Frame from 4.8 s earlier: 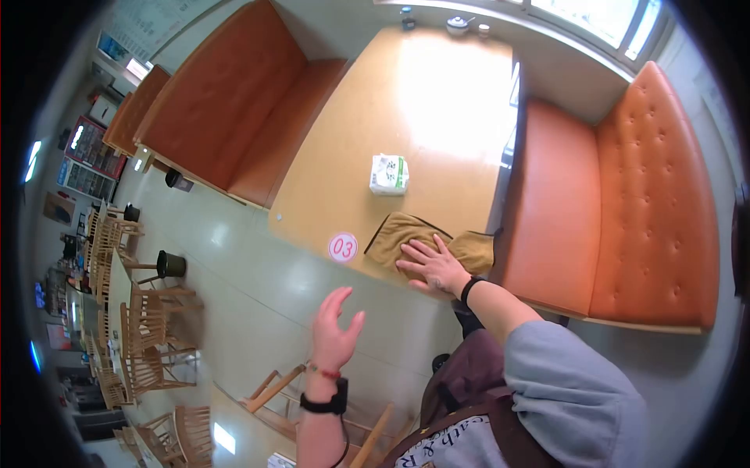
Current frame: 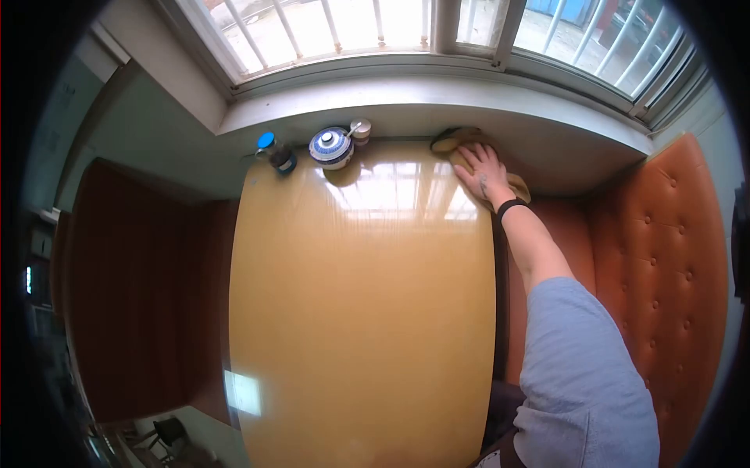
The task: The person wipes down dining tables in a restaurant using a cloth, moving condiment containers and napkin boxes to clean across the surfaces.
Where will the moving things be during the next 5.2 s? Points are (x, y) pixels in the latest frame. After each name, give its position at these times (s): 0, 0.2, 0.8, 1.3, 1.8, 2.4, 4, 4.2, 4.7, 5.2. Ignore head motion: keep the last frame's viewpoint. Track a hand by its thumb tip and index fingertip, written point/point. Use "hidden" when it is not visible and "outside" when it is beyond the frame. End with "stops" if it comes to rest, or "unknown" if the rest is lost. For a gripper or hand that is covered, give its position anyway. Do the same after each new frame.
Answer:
mustard-yellow cleaning cloth: hidden hidden outside outside (363, 272) (463, 438) hidden outside (128, 422) (79, 358)
white and green soft napkin pack: hidden hidden outside outside (341, 442) (339, 354) (339, 354) (339, 354) (339, 354) hidden

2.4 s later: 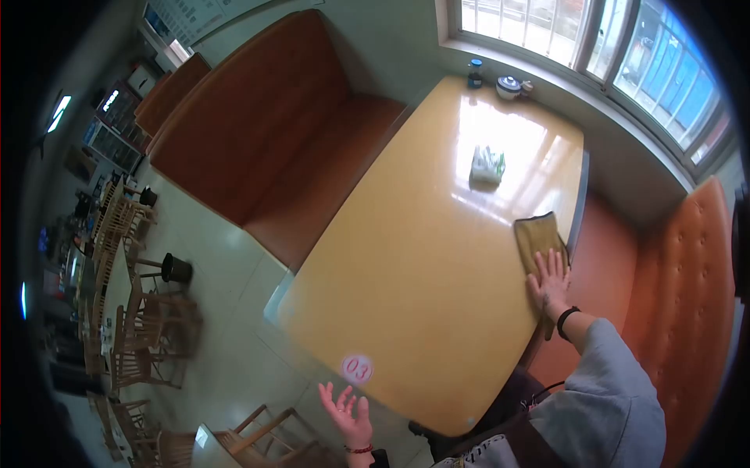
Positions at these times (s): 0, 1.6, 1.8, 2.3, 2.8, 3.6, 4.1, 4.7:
mustard-yellow cleaning cloth: (544, 260) hidden (223, 285) (170, 212) (153, 152) (199, 104) (227, 80) (176, 126)
white and green boxy napkin pack: hidden (184, 112) (184, 112) (184, 112) (184, 112) (184, 112) (187, 112) (140, 169)

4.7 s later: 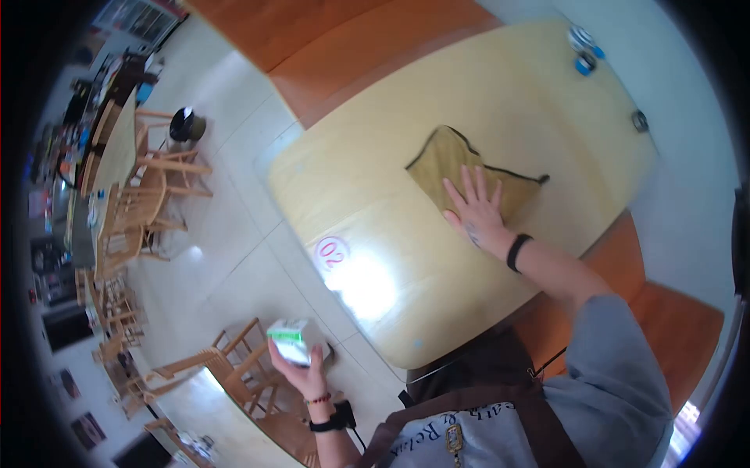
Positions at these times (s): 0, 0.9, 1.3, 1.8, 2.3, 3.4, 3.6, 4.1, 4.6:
mustard-yellow cleaning cloth: (469, 180) (466, 270) (618, 137) (613, 76) (646, 173) (631, 106) (650, 140) (566, 93) (552, 29)
white and green boxy napkin pack: (295, 342) (265, 356) (402, 233) (515, 169) (551, 152) (562, 158) (554, 167) (518, 156) (509, 144)
round metal ashtray: (640, 121) (640, 121) (640, 121) (640, 121) (640, 121) (603, 57) stops
left hand: (318, 349)/(273, 340) (281, 359)/(243, 356) (424, 244)/(383, 220) (541, 190)/(505, 153) (575, 171)/(539, 128) (582, 175)/(555, 134) (583, 183)/(538, 144) (548, 169)/(499, 138) (530, 148)/(501, 129)
right hand: (448, 214)/(448, 182) (477, 299)/(456, 288) (600, 133)/(612, 128) (600, 63)/(609, 62) (639, 181)/(645, 171) (616, 91)/(616, 81) (640, 128)/(644, 121) (549, 100)/(544, 79) (537, 20)/(544, 15)

